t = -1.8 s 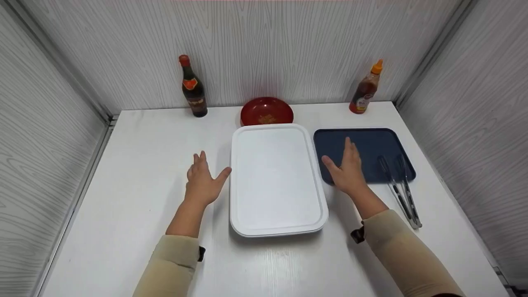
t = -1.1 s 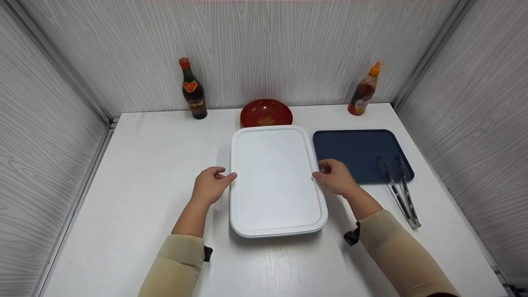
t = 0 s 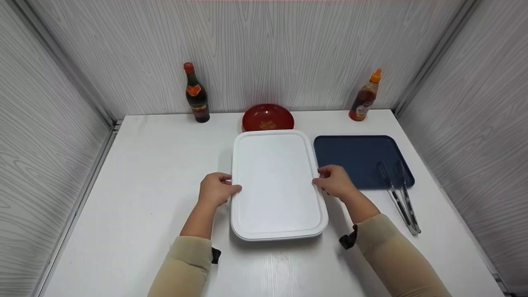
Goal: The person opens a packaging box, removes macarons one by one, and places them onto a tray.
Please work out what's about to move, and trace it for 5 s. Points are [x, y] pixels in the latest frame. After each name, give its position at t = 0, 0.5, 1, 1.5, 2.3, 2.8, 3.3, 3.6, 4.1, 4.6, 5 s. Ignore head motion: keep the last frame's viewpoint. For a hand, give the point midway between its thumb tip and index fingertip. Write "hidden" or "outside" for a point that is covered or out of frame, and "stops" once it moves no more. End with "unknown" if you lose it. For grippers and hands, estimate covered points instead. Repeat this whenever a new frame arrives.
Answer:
white box lid: [277, 182] [277, 181] [277, 179] [260, 176] [220, 177] [193, 177] [177, 180] [176, 181] [175, 179] [175, 182] [177, 185]
left hand: [232, 178] [232, 177] [230, 175] [213, 171] [172, 171] [143, 174] [127, 177] [126, 176] [129, 180] stops
right hand: [312, 171] [312, 171] [313, 169] [299, 165] [260, 170] [238, 172] [219, 182] [213, 184] [207, 179] [200, 180] [199, 180]

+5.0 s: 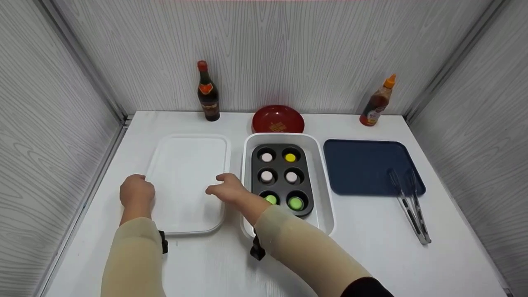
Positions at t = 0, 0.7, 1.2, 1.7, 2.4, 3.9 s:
left hand: [141, 178] [143, 177] [144, 179] [158, 158] [227, 187] [246, 213]
right hand: [208, 179] [210, 180] [208, 177] [225, 160] [340, 141] [416, 204]

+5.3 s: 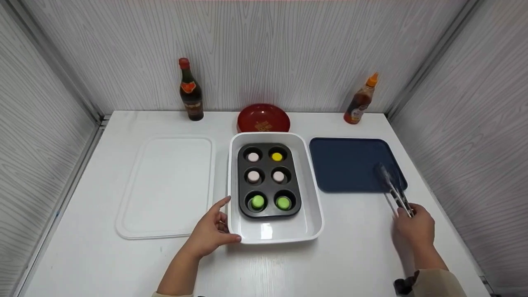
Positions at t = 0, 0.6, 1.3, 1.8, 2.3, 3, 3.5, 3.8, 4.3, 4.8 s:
metal tongs: [397, 194] [386, 177] [361, 166] [343, 165] [327, 171] [303, 182] [292, 193] [288, 196] [283, 200] [281, 203]
right hand: [401, 202] [388, 189] [367, 177] [352, 177] [338, 181] [317, 190] [306, 197] [302, 200] [298, 204] [297, 205]

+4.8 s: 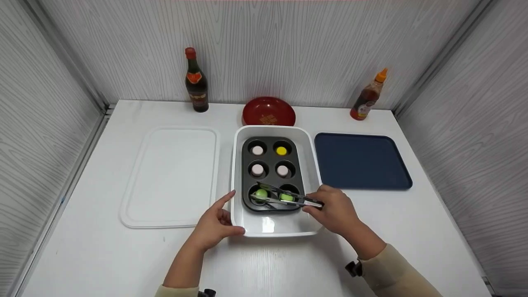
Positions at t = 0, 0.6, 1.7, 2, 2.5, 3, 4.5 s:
metal tongs: [285, 197] [284, 197] [285, 194] [291, 189] [306, 172] [322, 155] [350, 141]
green macaron: [261, 195] [260, 196] [262, 192] [265, 185] [278, 164] [295, 145] [336, 129]
right hand: [301, 200] [298, 199] [300, 197] [305, 192] [319, 177] [334, 164] [357, 148]

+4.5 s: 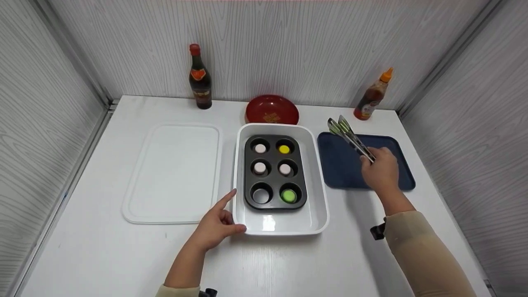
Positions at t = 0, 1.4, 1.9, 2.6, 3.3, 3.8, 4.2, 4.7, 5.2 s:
metal tongs: [353, 141] [344, 148] [348, 147] [346, 143] [330, 143] [312, 147] [300, 152] [289, 162] [285, 166]
green macaron: [340, 129] [330, 139] stops
right hand: [361, 148] [353, 154] [355, 154] [352, 151] [338, 151] [323, 156] [310, 160] [301, 167] [296, 170]

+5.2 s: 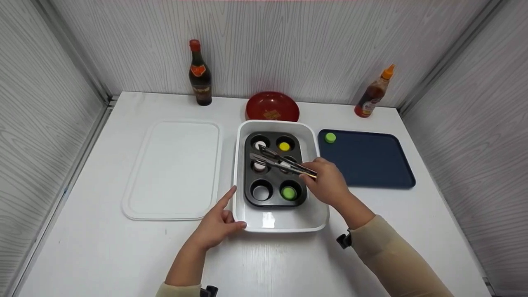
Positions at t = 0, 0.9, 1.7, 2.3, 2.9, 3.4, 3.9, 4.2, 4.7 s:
metal tongs: [285, 163] [282, 168] [282, 168] [283, 167] [294, 159] [317, 146] [351, 130] [366, 128] [381, 133]
pale pink macaron: [259, 166] [259, 166] [260, 164] [260, 161] [268, 151] [289, 135] [325, 117] [342, 116] [361, 120]
right hand: [297, 167] [294, 170] [294, 170] [295, 168] [306, 163] [328, 151] [361, 137] [376, 135] [390, 139]

